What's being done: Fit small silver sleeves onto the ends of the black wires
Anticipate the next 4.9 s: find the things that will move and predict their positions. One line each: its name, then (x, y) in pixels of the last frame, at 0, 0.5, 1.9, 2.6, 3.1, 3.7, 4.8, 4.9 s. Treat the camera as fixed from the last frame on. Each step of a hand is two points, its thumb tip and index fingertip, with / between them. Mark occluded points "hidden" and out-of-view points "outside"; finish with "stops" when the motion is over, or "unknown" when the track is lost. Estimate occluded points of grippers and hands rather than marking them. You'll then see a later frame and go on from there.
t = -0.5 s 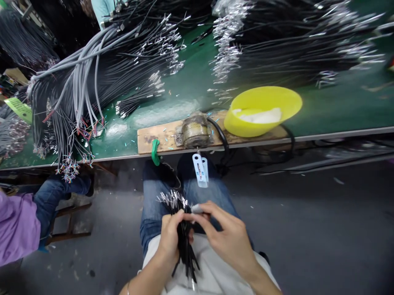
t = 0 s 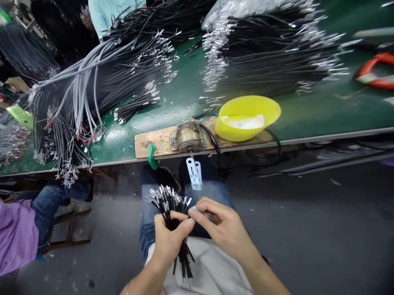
bundle of short black wires: (175, 228) (176, 217) (172, 206) (163, 204) (163, 209) (166, 205) (174, 212) (174, 212)
left hand: (193, 217)/(189, 228) (187, 205)/(190, 221) (199, 207)/(196, 211) (193, 207)/(187, 208) (188, 209)/(183, 214) (193, 205)/(187, 207) (196, 202)/(186, 213) (194, 201)/(185, 215)
right hand: (189, 207)/(197, 223) (196, 201)/(189, 210) (200, 199)/(187, 200) (208, 172)/(199, 190) (193, 203)/(190, 209) (188, 192)/(192, 200) (194, 202)/(193, 201) (193, 201)/(192, 200)

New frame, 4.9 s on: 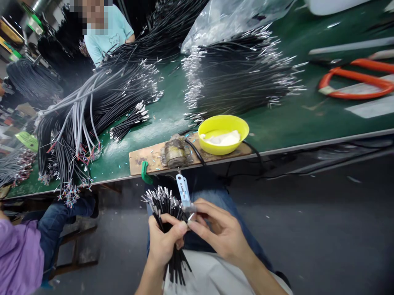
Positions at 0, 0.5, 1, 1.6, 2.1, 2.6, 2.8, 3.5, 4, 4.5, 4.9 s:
bundle of short black wires: (169, 231) (169, 228) (156, 222) (159, 214) (159, 218) (167, 242) (172, 244) (163, 248) (165, 247) (167, 246) (169, 246)
left hand: (185, 219)/(181, 233) (192, 229)/(188, 233) (189, 228)/(184, 228) (186, 215)/(183, 219) (188, 222)/(186, 225) (185, 230)/(189, 232) (192, 236)/(193, 251) (174, 236)/(174, 248) (173, 231)/(179, 244) (172, 227)/(180, 245) (175, 228)/(183, 245)
right hand: (186, 219)/(185, 218) (194, 222)/(190, 228) (187, 183)/(182, 202) (176, 179)/(182, 192) (191, 186)/(190, 203) (185, 228)/(184, 230) (174, 232)/(173, 238) (175, 228)/(184, 244) (177, 224)/(177, 237) (180, 225)/(182, 238) (179, 226)/(187, 236)

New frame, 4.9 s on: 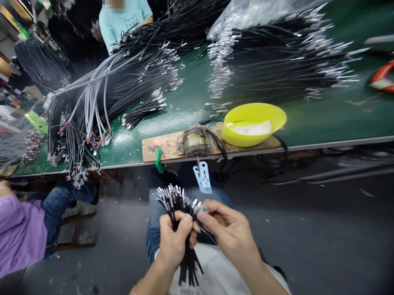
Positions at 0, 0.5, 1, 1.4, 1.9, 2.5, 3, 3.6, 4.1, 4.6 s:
bundle of short black wires: (181, 229) (173, 229) (171, 225) (171, 223) (174, 221) (168, 215) (173, 204) (173, 207) (173, 214) (177, 221)
left hand: (190, 212)/(194, 229) (183, 213)/(189, 225) (190, 219)/(193, 221) (187, 216)/(192, 220) (191, 213)/(194, 224) (197, 217)/(192, 219) (200, 202)/(192, 206) (196, 207)/(191, 216) (194, 214)/(193, 215) (191, 220)/(190, 230)
right hand: (194, 210)/(200, 221) (198, 224)/(193, 229) (196, 206)/(198, 216) (203, 207)/(205, 219) (203, 210)/(206, 227) (205, 170)/(203, 187) (197, 160)/(203, 179) (209, 169)/(206, 190) (207, 170)/(201, 191) (211, 214)/(204, 218)

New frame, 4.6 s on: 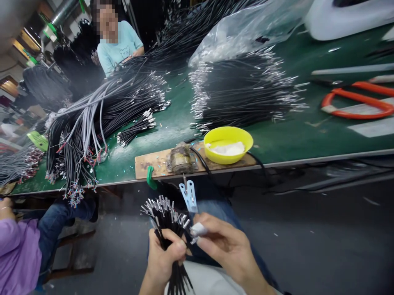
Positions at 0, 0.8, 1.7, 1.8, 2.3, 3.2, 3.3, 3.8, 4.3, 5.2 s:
bundle of short black wires: (170, 243) (168, 248) (162, 242) (161, 241) (166, 244) (165, 242) (166, 241) (167, 241) (163, 240) (169, 236)
left hand: (182, 241)/(183, 252) (180, 237)/(184, 252) (166, 219)/(171, 233) (166, 220)/(172, 236) (172, 225)/(178, 239) (167, 226)/(173, 241) (168, 227)/(174, 242) (173, 225)/(176, 241) (170, 223)/(175, 234) (185, 232)/(185, 239)
right hand: (196, 235)/(192, 239) (187, 234)/(188, 240) (186, 222)/(190, 235) (186, 220)/(187, 228) (180, 224)/(183, 234) (182, 221)/(180, 223) (182, 221)/(179, 220) (178, 226)/(179, 230) (187, 235)/(186, 248) (193, 230)/(191, 235)

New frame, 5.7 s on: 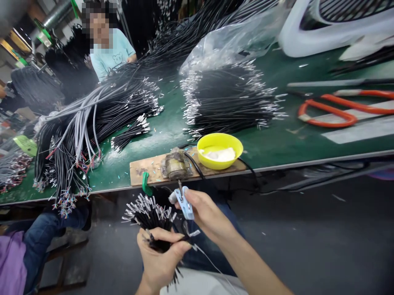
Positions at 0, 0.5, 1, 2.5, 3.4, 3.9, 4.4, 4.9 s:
bundle of short black wires: (159, 238) (164, 231) (161, 243) (168, 255) (165, 244) (163, 234) (165, 240) (172, 249)
left hand: (188, 240)/(184, 241) (190, 229)/(186, 234) (190, 245)/(187, 250) (177, 236)/(186, 259) (192, 245)/(190, 246) (185, 228)/(184, 231) (189, 237)/(187, 239) (185, 244)/(195, 246)
right hand: (184, 190)/(183, 207) (185, 187)/(181, 203) (200, 224)/(198, 236) (190, 239)/(185, 242) (189, 222)/(193, 229) (178, 187)/(180, 201) (195, 191)/(196, 209) (180, 250)/(182, 262)

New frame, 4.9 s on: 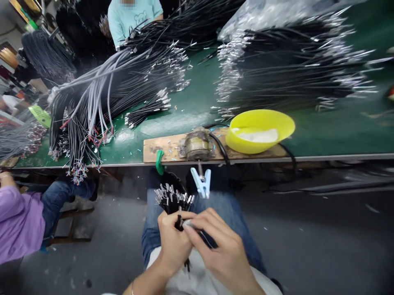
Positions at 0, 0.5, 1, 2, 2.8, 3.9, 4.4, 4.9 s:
bundle of short black wires: (177, 221) (179, 230) (179, 232) (177, 228) (180, 224) (176, 224) (177, 221) (178, 218)
left hand: (191, 219)/(202, 222) (198, 227)/(203, 227) (194, 221)/(199, 245) (192, 215)/(199, 243) (197, 212)/(198, 227) (189, 209)/(193, 227) (194, 208)/(195, 224) (193, 207)/(197, 226)
right hand: (189, 222)/(189, 232) (199, 214)/(203, 231) (196, 220)/(201, 234) (199, 220)/(192, 213) (200, 215)/(205, 227) (199, 215)/(198, 209) (202, 211)/(204, 225) (198, 211)/(194, 212)

